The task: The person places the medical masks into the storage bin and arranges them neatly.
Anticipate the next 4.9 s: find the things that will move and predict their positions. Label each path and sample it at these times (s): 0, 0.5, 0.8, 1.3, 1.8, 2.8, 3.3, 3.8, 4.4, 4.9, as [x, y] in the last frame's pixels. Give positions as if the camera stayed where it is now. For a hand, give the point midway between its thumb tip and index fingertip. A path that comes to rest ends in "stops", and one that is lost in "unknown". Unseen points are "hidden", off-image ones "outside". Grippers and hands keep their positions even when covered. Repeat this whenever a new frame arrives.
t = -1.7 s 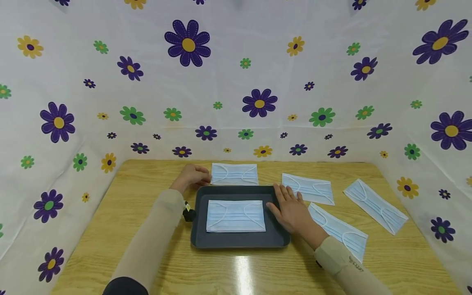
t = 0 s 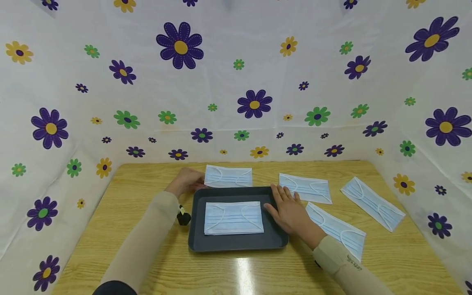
light blue medical mask: [229, 176] [232, 176] [229, 178] [223, 179] [221, 178] [214, 173] [210, 177] [215, 186] [225, 198] [229, 205]
left hand: [207, 177] [211, 177] [208, 179] [205, 177] [205, 177] [196, 170] [192, 173] [198, 181] [207, 191] [212, 196]

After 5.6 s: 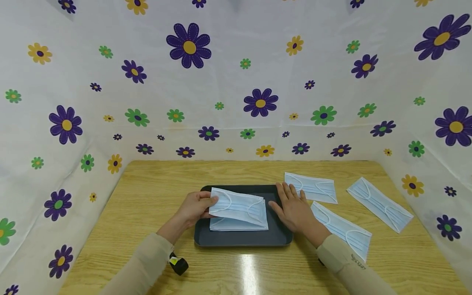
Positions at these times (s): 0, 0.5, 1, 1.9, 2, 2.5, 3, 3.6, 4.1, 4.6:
left hand: [221, 196] [222, 197] [222, 199] [219, 200] [218, 200] [216, 203] [214, 200] [210, 183] [208, 186] [210, 193]

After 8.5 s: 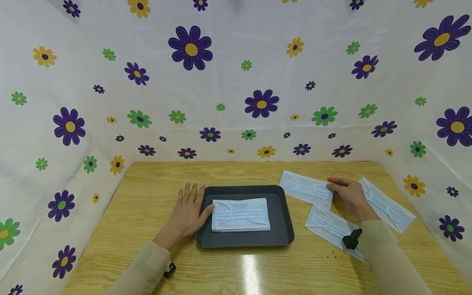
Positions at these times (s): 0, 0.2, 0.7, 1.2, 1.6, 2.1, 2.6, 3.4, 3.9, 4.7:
light blue medical mask: [306, 189] [305, 189] [307, 190] [308, 189] [310, 188] [312, 185] [307, 178] [286, 183] [270, 192] [246, 204]
right hand: [326, 180] [325, 181] [326, 178] [323, 182] [327, 180] [327, 180] [321, 172] [300, 175] [284, 181] [261, 192]

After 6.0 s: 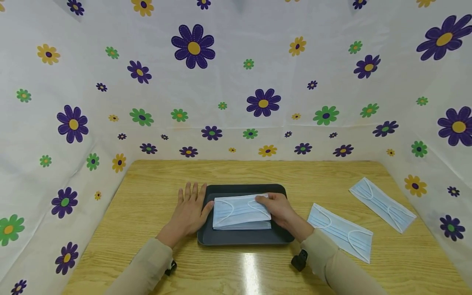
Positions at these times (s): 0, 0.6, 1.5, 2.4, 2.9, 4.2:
right hand: [256, 197] [260, 196] [263, 196] [279, 189] [307, 188] [369, 212]

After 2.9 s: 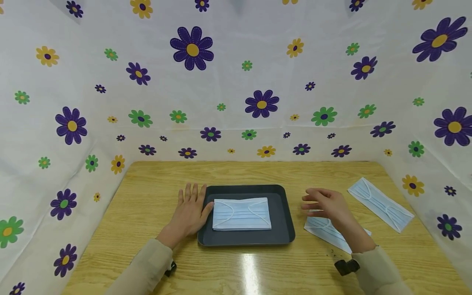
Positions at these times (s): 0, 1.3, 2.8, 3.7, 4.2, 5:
right hand: [306, 188] [367, 212] [357, 221] [356, 226] [358, 218] [342, 212]

